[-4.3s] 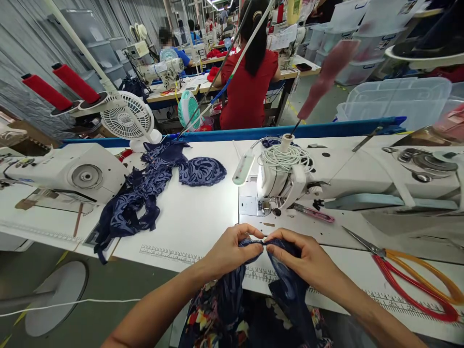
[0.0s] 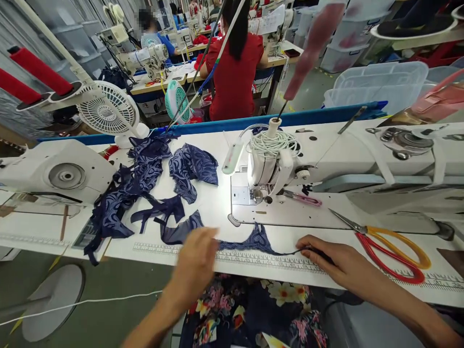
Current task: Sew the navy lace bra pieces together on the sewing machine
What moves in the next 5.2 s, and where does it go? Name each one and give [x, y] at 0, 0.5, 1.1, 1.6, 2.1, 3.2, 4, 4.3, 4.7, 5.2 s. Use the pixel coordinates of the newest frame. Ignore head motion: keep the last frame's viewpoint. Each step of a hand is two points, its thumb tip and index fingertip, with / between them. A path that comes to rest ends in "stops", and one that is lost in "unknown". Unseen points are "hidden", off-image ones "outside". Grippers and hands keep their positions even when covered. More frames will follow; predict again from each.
navy lace bra band with mesh wings: [257, 241] [258, 240] [257, 237] [260, 234] [260, 230] [261, 229] [258, 235] [260, 235] [261, 235] [263, 230]
left hand: [201, 240]/[205, 226] [278, 281]/[271, 240] [269, 276]/[263, 239] [272, 269]/[263, 234] [266, 259]/[262, 231] [260, 239]/[257, 226] [255, 230]/[256, 238] [255, 232]/[256, 241] [254, 234]/[261, 235] [259, 238]/[263, 237]
right hand: [303, 252]/[296, 249] [360, 229]/[342, 209] [268, 235]/[258, 221] [272, 241]/[263, 231] [272, 237]/[262, 226] [273, 236]/[264, 226] [264, 232]/[261, 217] [266, 232]/[263, 219] [270, 234]/[263, 230] [272, 236]/[265, 228]

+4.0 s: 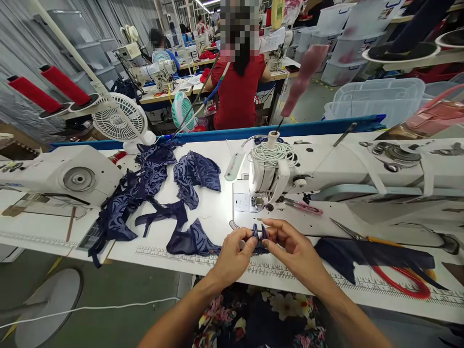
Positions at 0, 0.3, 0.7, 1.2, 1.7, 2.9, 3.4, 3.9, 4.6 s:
navy lace bra band with mesh wings: [259, 241] [260, 242] [261, 242] [263, 237] [263, 234] [263, 233] [264, 233] [263, 233] [262, 244]
left hand: [255, 236]/[256, 245] [255, 238]/[256, 247] [254, 241]/[261, 241] [260, 245]/[264, 244] [257, 243]/[262, 243] stops
right hand: [264, 238]/[261, 223] [266, 238]/[263, 226] [271, 240]/[263, 237] [273, 243]/[265, 235] [273, 241]/[264, 233] [272, 239]/[266, 232] [273, 238]/[266, 233] [273, 239]/[265, 234] [264, 236]/[262, 220]

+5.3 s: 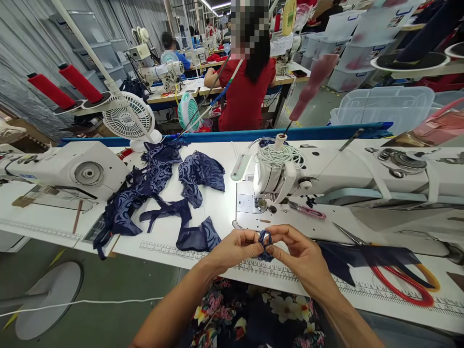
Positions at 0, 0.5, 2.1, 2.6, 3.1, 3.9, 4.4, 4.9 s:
navy lace bra band with mesh wings: [265, 247] [267, 251] [249, 244] [235, 239] [239, 241] [238, 244] [236, 243] [231, 238]
scissors with red and yellow handles: [369, 247] [369, 247] [369, 247] [369, 247] [333, 250] [284, 253] [322, 247] [363, 239]
left hand: [271, 244]/[265, 254] [273, 252]/[262, 245] [239, 230]/[237, 236] [238, 224]/[236, 229] [245, 229]/[241, 233] [247, 234]/[242, 238] [240, 229]/[236, 235] [226, 228]/[226, 232]
right hand: [267, 245]/[267, 233] [265, 247]/[261, 231] [285, 234]/[277, 229] unknown

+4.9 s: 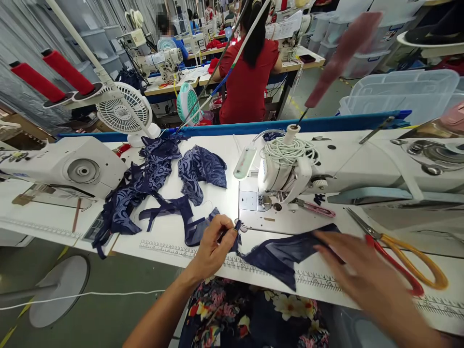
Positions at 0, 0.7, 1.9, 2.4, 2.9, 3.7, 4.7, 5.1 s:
navy lace bra band with mesh wings: [235, 241] [264, 238] [261, 238] [268, 237] [266, 230] [319, 247] [287, 243] [306, 231]
left hand: [229, 230]/[229, 234] [259, 255]/[263, 236] [222, 265]/[221, 248] [210, 261]/[209, 245] [212, 255]/[214, 240] [262, 232]/[264, 218] [256, 224]/[257, 212] [186, 170]/[180, 175]
right hand: [341, 247]/[336, 235] [317, 263]/[306, 247] [327, 248]/[313, 228] unknown

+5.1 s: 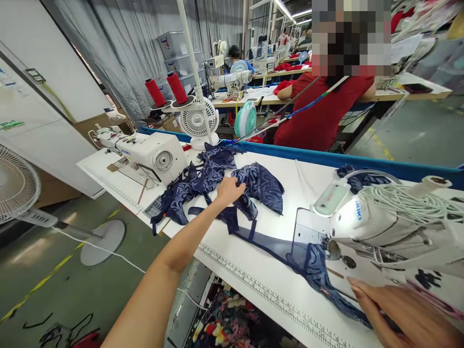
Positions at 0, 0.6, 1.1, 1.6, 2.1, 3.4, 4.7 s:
navy lace bra cup pair: [258, 189] [242, 188] [249, 240] [284, 289] [298, 302] [265, 256] [267, 279]
navy lace bra band with mesh wings: [348, 307] [348, 307] [348, 307] [348, 307] [348, 307] [348, 307] [417, 338]
left hand: [243, 183]/[236, 186] [216, 183]/[218, 185] [270, 216]/[255, 213] [282, 273]/[283, 274] [244, 245]/[245, 235] [285, 242]/[277, 254] [317, 264]/[310, 260]
right hand: [354, 290]/[346, 286] [266, 194]/[262, 183] [286, 254]/[287, 230] [329, 298]/[318, 290] [367, 326]/[353, 322] [315, 281]/[303, 278] [335, 295]/[323, 284]

